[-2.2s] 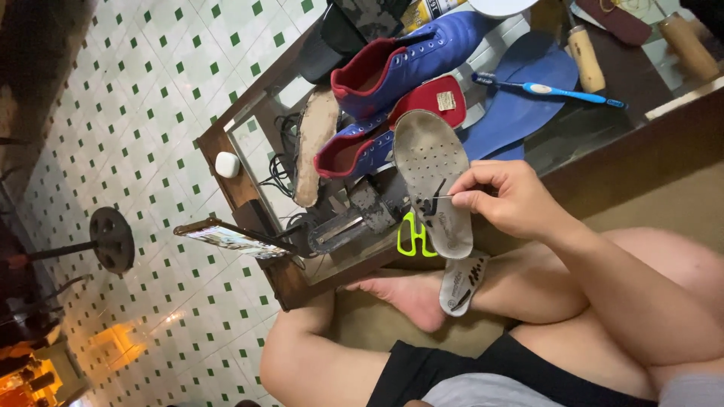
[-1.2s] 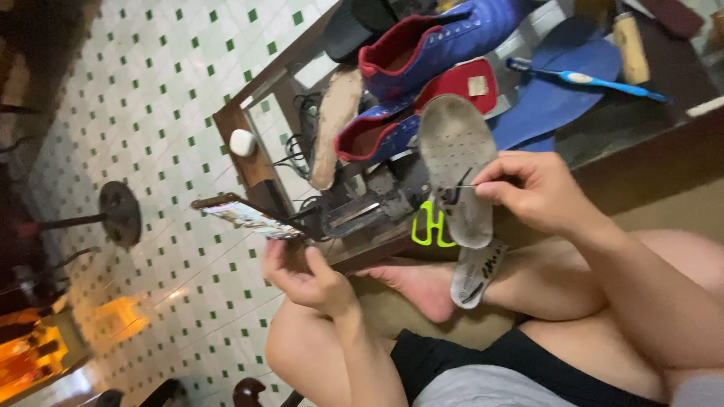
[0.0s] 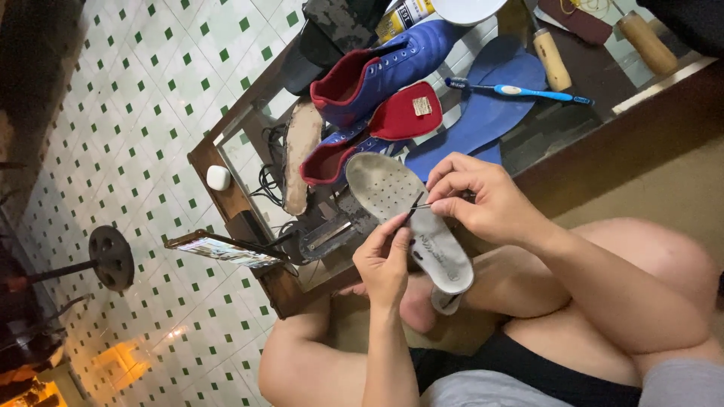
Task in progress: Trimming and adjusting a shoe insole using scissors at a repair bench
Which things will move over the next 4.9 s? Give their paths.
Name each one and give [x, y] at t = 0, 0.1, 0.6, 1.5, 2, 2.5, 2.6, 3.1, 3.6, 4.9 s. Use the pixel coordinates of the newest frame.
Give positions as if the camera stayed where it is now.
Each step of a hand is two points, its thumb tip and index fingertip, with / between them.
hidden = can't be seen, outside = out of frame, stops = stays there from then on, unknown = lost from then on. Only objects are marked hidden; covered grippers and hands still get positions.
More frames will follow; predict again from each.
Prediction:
gray perforated insole: [409, 220] [416, 224] [422, 235] [423, 235] [423, 238] [416, 235] [411, 235] [409, 231] [414, 229] [418, 231]
metal tweezers: [424, 206] [425, 209] [432, 206] [421, 228] [421, 217] [421, 223] [422, 223] [413, 226] [412, 226] [420, 220]
left hand: [409, 229]/[406, 216] [410, 229]/[409, 218] [407, 230]/[408, 218] [416, 237]/[407, 215] [414, 237]/[406, 218] [403, 235]/[395, 214] [398, 234]/[389, 214] [403, 234]/[392, 214] [410, 232]/[398, 210] [410, 234]/[398, 214]
right hand: [429, 202]/[428, 208] [429, 203]/[430, 211] [439, 204]/[445, 204] [424, 219]/[438, 222] [423, 208]/[436, 218] [427, 217]/[437, 216] [429, 216]/[439, 215] [420, 221]/[428, 220] [417, 222]/[430, 224] [427, 217]/[437, 215]

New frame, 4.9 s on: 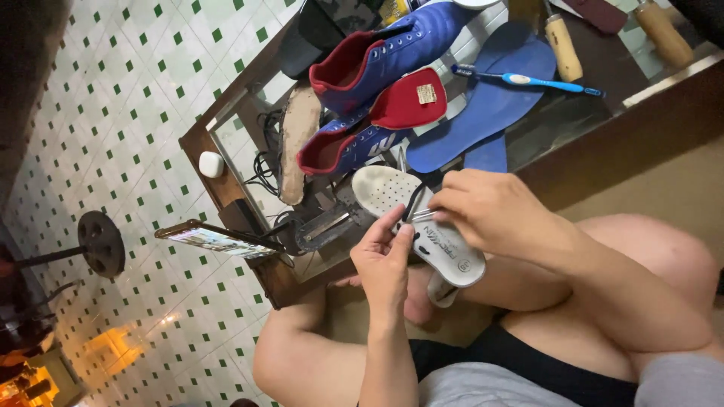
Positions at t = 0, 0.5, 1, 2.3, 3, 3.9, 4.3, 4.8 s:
black shoelace: [413, 202] [424, 205] [423, 201] [417, 201] [395, 189] [412, 186] [427, 181] [408, 173]
right hand: [432, 211]/[441, 209] [422, 217]/[442, 221] [435, 198]/[444, 206] [426, 205]/[439, 213] [429, 209]/[432, 205] [424, 207]/[437, 218] [438, 197]/[444, 203] [438, 212]/[449, 213]

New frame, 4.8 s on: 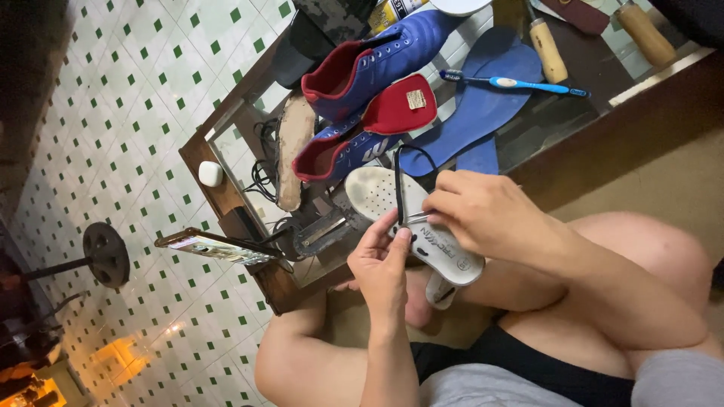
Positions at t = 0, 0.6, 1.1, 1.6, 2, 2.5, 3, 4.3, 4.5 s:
gray perforated insole: [414, 225] [409, 222] [407, 222] [400, 217] [394, 212] [392, 213] [391, 212] [402, 216] [412, 227]
black shoelace: [398, 176] [402, 179] [401, 182] [400, 183] [401, 185] [401, 187] [403, 186] [410, 182] [417, 192]
metal tweezers: [419, 217] [409, 224] [407, 226] [405, 225] [402, 226] [400, 230] [401, 232] [411, 226] [427, 220]
left hand: [406, 229]/[392, 211] [406, 233]/[389, 212] [394, 234]/[386, 213] [392, 235]/[335, 211] [391, 232]/[384, 223] [390, 234]/[379, 230] [391, 233]/[367, 227] [404, 233]/[390, 217] [403, 234]/[390, 216]
right hand: [427, 214]/[439, 215] [411, 221]/[428, 222] [409, 219]/[424, 223] [411, 217]/[420, 221] [408, 219]/[410, 227] [405, 221]/[409, 231] [407, 223]/[411, 233] [413, 216]/[421, 225] [429, 208]/[431, 219]

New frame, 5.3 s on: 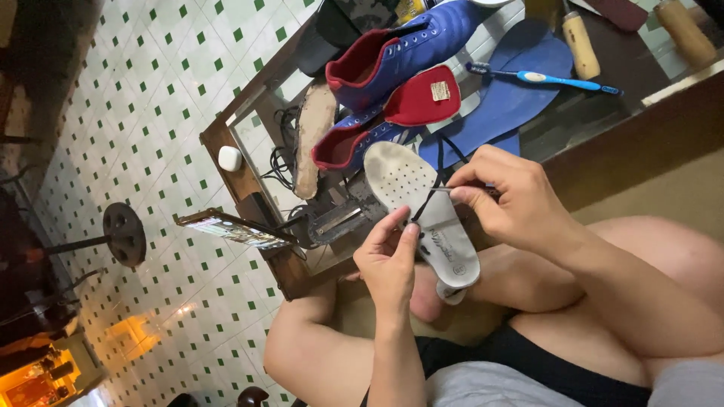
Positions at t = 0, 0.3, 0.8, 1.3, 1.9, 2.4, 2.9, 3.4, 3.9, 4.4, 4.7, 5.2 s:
gray perforated insole: [423, 213] [424, 212] [414, 218] [406, 225] [407, 220] [402, 209] [391, 203] [403, 232] [439, 223] [441, 225] [441, 233] [446, 233]
black shoelace: [438, 181] [441, 176] [436, 167] [429, 162] [427, 163] [428, 182] [500, 257] [435, 291] [446, 256] [452, 256] [453, 261] [454, 272]
metal tweezers: [443, 189] [450, 173] [464, 150] [502, 141] [544, 132] [476, 212] [707, 390] [481, 215] hidden hidden hidden hidden
left hand: [415, 227]/[404, 209] [420, 230]/[412, 210] [410, 236]/[402, 218] [402, 238]/[393, 219] [402, 238]/[392, 218] [396, 239]/[356, 207] [385, 223]/[373, 213] [404, 249]/[405, 226] [416, 239]/[405, 221] [417, 246]/[406, 228] [415, 248]/[407, 233] [413, 244]/[411, 235]
right hand: [452, 186]/[451, 187] [454, 174]/[452, 172] [477, 152]/[479, 150] [496, 156]/[500, 159] [482, 155]/[482, 167] [495, 185]/[489, 213] outside/[660, 347] [491, 207]/[487, 214] [488, 198]/[499, 211] [451, 223]/[482, 220] [447, 228]/[481, 228] [452, 226]/[492, 232]

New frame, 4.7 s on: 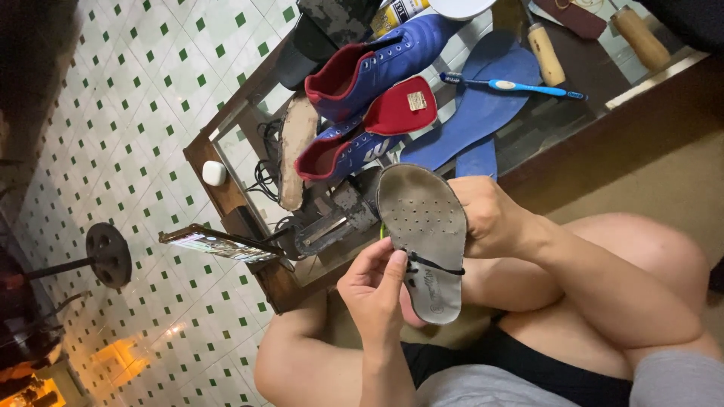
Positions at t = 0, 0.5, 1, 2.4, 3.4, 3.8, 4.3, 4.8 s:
gray perforated insole: [424, 239] [429, 239] [443, 250] [433, 252] [419, 244] [371, 243] [371, 244] [378, 239]
black shoelace: [437, 266] [438, 276] [445, 278] [433, 284] [432, 300] [420, 311] [416, 313] [416, 288]
metal tweezers: hidden hidden [498, 178] [518, 181] [448, 232] [425, 249] [422, 248] [423, 214]
left hand: [400, 255]/[391, 240] [398, 251]/[396, 242] [411, 247]/[410, 235] [403, 259]/[391, 243] [390, 244]/[392, 233] [388, 227]/[400, 233] [380, 224]/[406, 214] [387, 232]/[416, 220]
right hand: [428, 234]/[462, 233] [432, 232]/[471, 236] [437, 231]/[472, 233] [449, 218]/[475, 237] [437, 215]/[459, 231] [431, 235]/[436, 243] [427, 239]/[428, 245] [425, 203]/[435, 210]

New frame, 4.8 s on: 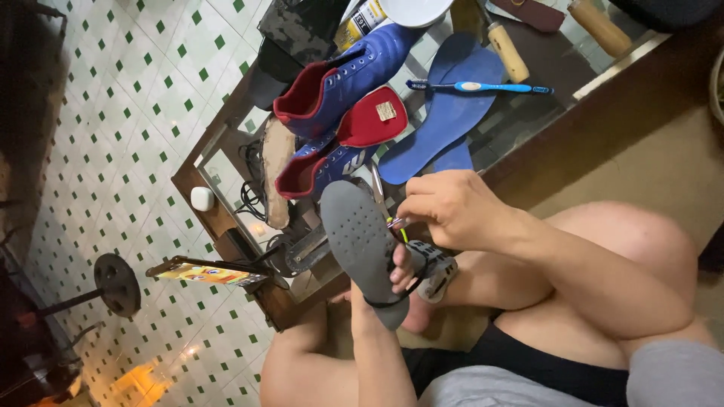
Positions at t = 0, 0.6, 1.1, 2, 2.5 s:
gray perforated insole: [362, 250] [363, 250] [367, 248] [359, 249] [381, 243]
metal tweezers: [398, 223] [395, 224] [406, 260] [406, 254] [409, 251]
left hand: [372, 241]/[398, 227] [392, 245]/[410, 236] [393, 243]/[404, 241] [394, 246]/[400, 257] [391, 242]/[399, 249]
right hand: [399, 212]/[409, 218] [401, 216]/[402, 223] [413, 251]/[410, 259] [416, 249]/[416, 256] [417, 248]/[417, 255]

